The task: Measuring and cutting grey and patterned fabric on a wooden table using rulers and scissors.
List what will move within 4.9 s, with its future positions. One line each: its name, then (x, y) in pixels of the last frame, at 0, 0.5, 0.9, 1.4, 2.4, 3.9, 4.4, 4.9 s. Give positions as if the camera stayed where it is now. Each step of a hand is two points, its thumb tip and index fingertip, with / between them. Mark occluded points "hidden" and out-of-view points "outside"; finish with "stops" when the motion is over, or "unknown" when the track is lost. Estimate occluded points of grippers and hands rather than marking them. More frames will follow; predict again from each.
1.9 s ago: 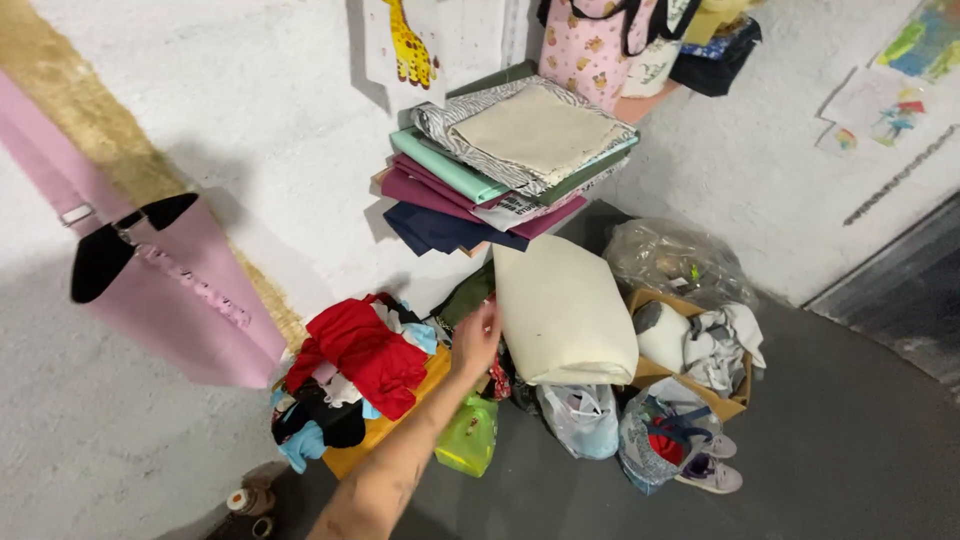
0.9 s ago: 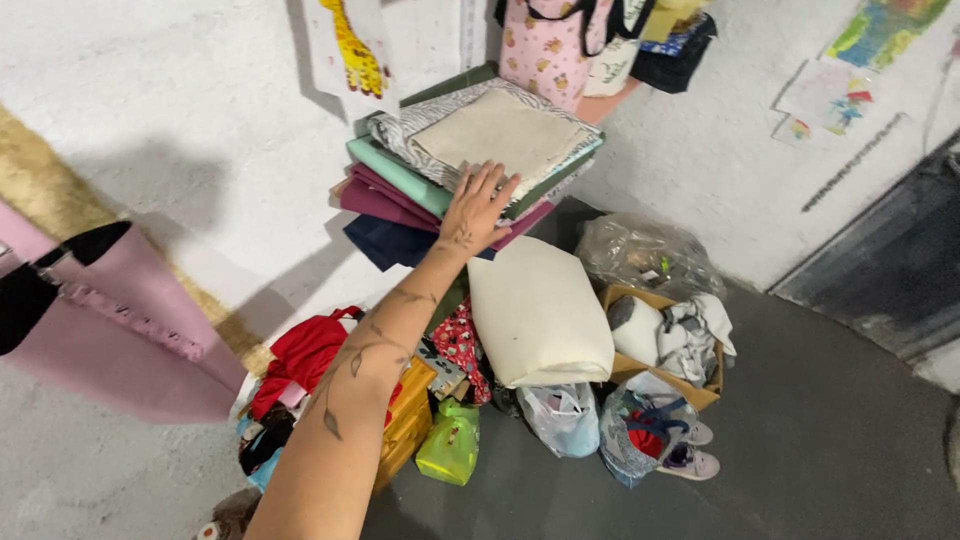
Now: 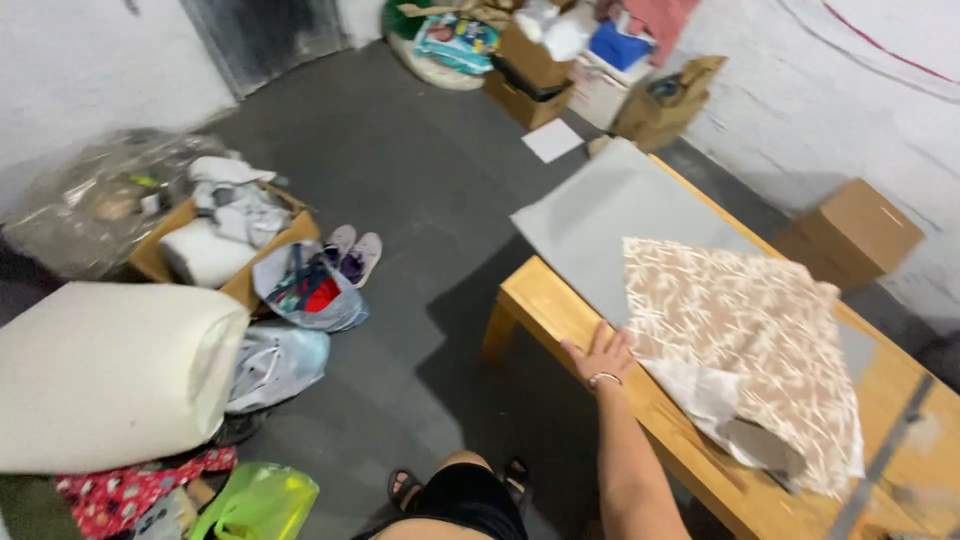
beige leaf-patterned fabric piece: (742, 345) (759, 340) (724, 311) (385, 275) outside outside outside outside
right hand: (564, 336)/(602, 322) (646, 349)/(658, 340) (652, 274)/(653, 256) (377, 394)/(337, 340) outside outside outside outside

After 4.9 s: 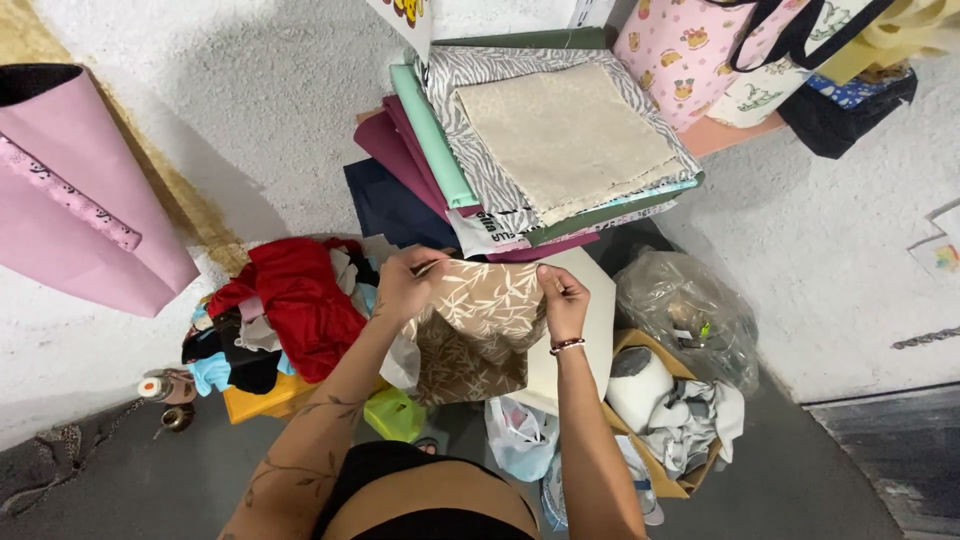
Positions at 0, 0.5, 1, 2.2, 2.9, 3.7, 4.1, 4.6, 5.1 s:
beige leaf-patterned fabric piece: (477, 320) (463, 321) (416, 308) (420, 302) (491, 299) (566, 396) outside outside outside
left hand: (448, 258)/(448, 255) (423, 255)/(429, 252) (394, 228)/(394, 230) (392, 232)/(392, 235) (475, 208)/(472, 209) (594, 395)/(571, 401) outside unknown
right hand: (540, 266)/(538, 269) (523, 272)/(521, 277) (486, 271)/(482, 276) (487, 280)/(484, 289) (580, 246)/(573, 252) (679, 423)/(685, 418) outside outside outside

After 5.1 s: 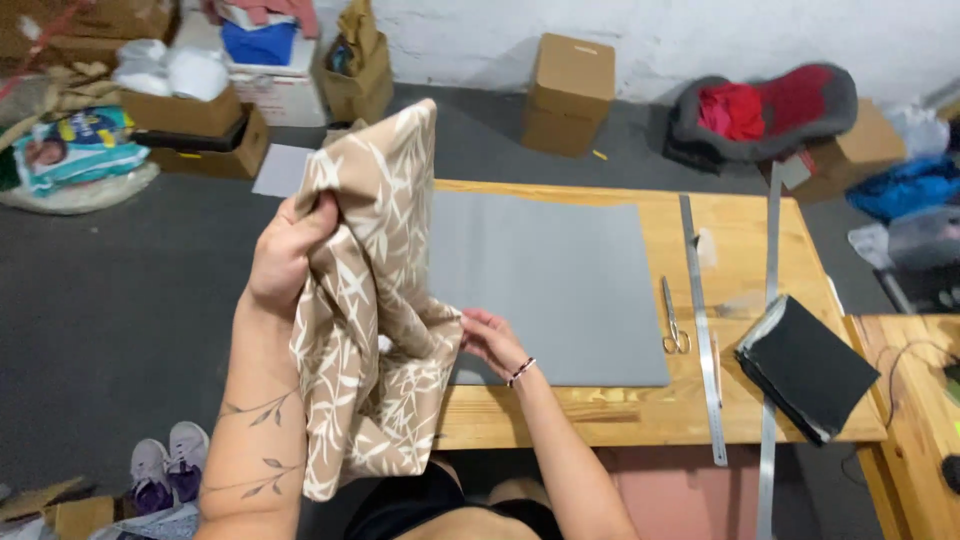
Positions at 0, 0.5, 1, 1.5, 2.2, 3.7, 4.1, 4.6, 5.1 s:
beige leaf-patterned fabric piece: (375, 300) (563, 327) (547, 357) (552, 359) (540, 351) (556, 356) (571, 346) (562, 359) (567, 357)
left hand: (338, 194)/(359, 195) (588, 354)/(590, 319) (457, 298)/(424, 305) (485, 300)/(481, 298) (485, 285)/(473, 286) (575, 275)/(564, 257) (588, 278)/(582, 274) (580, 286)/(571, 282) (578, 299)/(570, 293)
right hand: (463, 317)/(461, 310) (634, 309)/(633, 308) (652, 294)/(656, 290) (522, 312)/(522, 304) (522, 299)/(521, 299) (601, 296)/(602, 300) (604, 273)/(605, 275) (635, 281)/(631, 282) (763, 304)/(766, 300)

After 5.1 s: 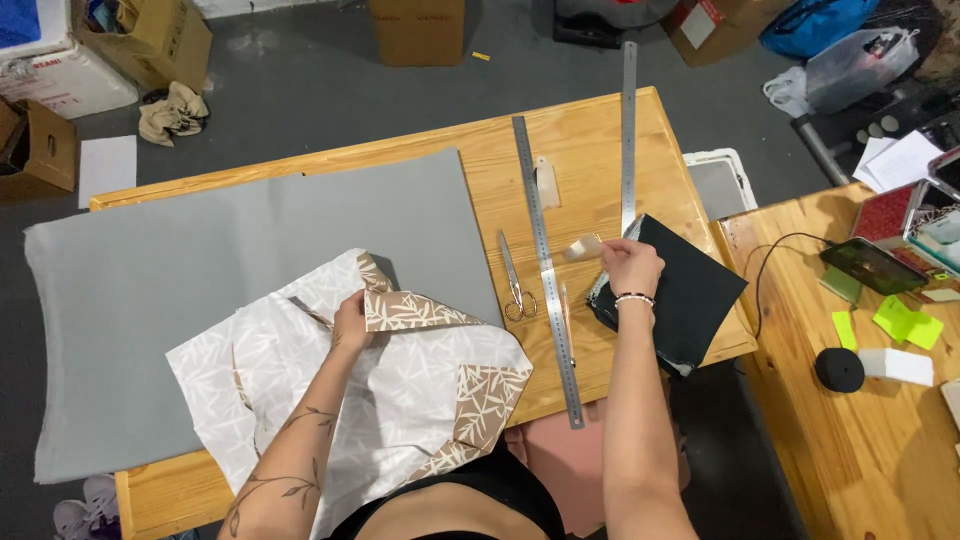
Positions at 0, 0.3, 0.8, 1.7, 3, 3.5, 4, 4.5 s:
beige leaf-patterned fabric piece: (387, 375) (384, 380) (382, 383) (394, 264) (323, 309) (270, 339) (323, 330) (332, 321)
left hand: (387, 304)/(384, 295) (385, 304)/(382, 297) (386, 309)/(383, 300) (282, 267)/(276, 250) (183, 364)/(176, 367) (135, 444)/(132, 435) (179, 423)/(136, 424) (259, 338)/(213, 330)
right hand: (603, 252)/(606, 246) (603, 249)/(605, 241) (606, 248)/(603, 240) (463, 275)/(460, 247) (398, 256)/(413, 236) (403, 276)/(417, 268) (468, 261)/(484, 236) (358, 233)/(367, 182)

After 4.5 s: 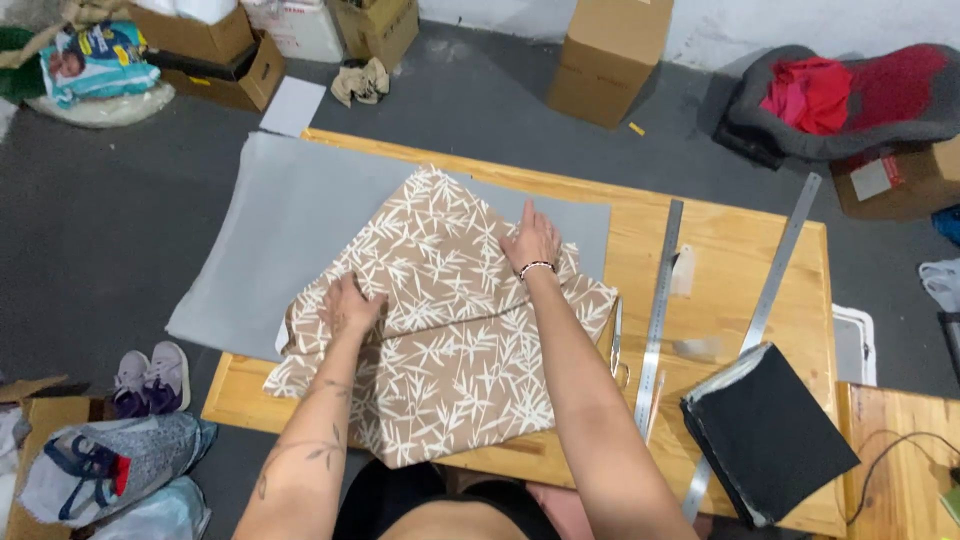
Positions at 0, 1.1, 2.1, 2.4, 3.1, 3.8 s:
beige leaf-patterned fabric piece: (447, 307) (451, 293) (424, 301) (419, 307) (418, 311) (432, 308)
left hand: (386, 295)/(353, 271) (491, 390)/(508, 373) (509, 350)/(506, 345) (505, 356)/(509, 355) (458, 279)/(453, 292) (466, 295)/(457, 312)
right hand: (502, 243)/(530, 204) (571, 290)/(596, 265) (508, 349)/(513, 340) (509, 350)/(513, 348) (502, 355)/(506, 354) (549, 321)/(541, 310)

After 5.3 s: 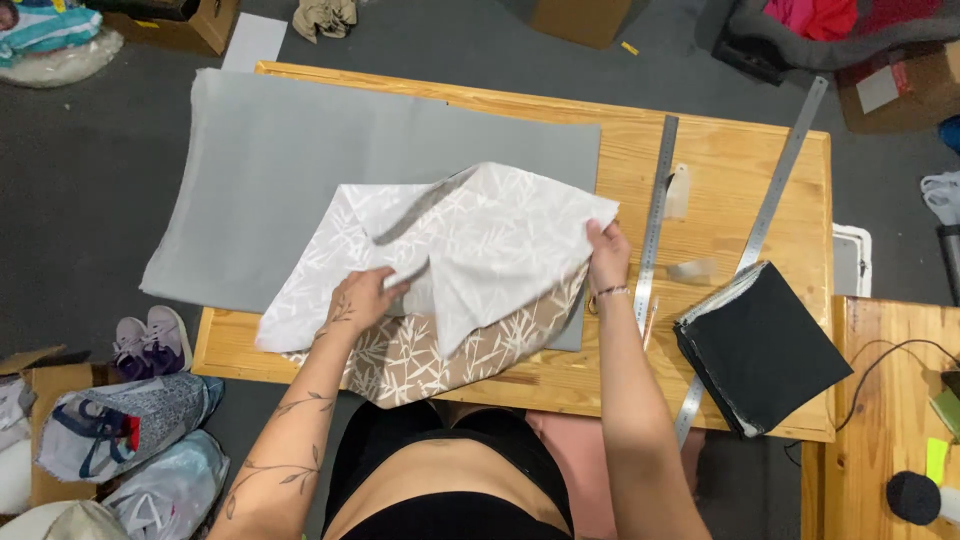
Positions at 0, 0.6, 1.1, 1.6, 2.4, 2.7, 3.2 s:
beige leaf-patterned fabric piece: (458, 247) (434, 230) (375, 190) (334, 209) (390, 233) (366, 294) (371, 197)
beige leaf-patterned fabric piece: (435, 357) (425, 351) (435, 295) (437, 310) (420, 356) stops
left hand: (403, 290)/(402, 280) (337, 255)/(304, 239) (294, 230)/(282, 227) (318, 316)/(293, 265) (250, 209)/(296, 204) (255, 285)/(269, 285) (191, 138)/(230, 132)
right hand: (588, 219)/(593, 212) (530, 373)/(535, 347) (558, 313)/(547, 309) (499, 360)/(522, 353) (449, 275)/(417, 269) (469, 283)/(494, 294) (606, 234)/(617, 203)

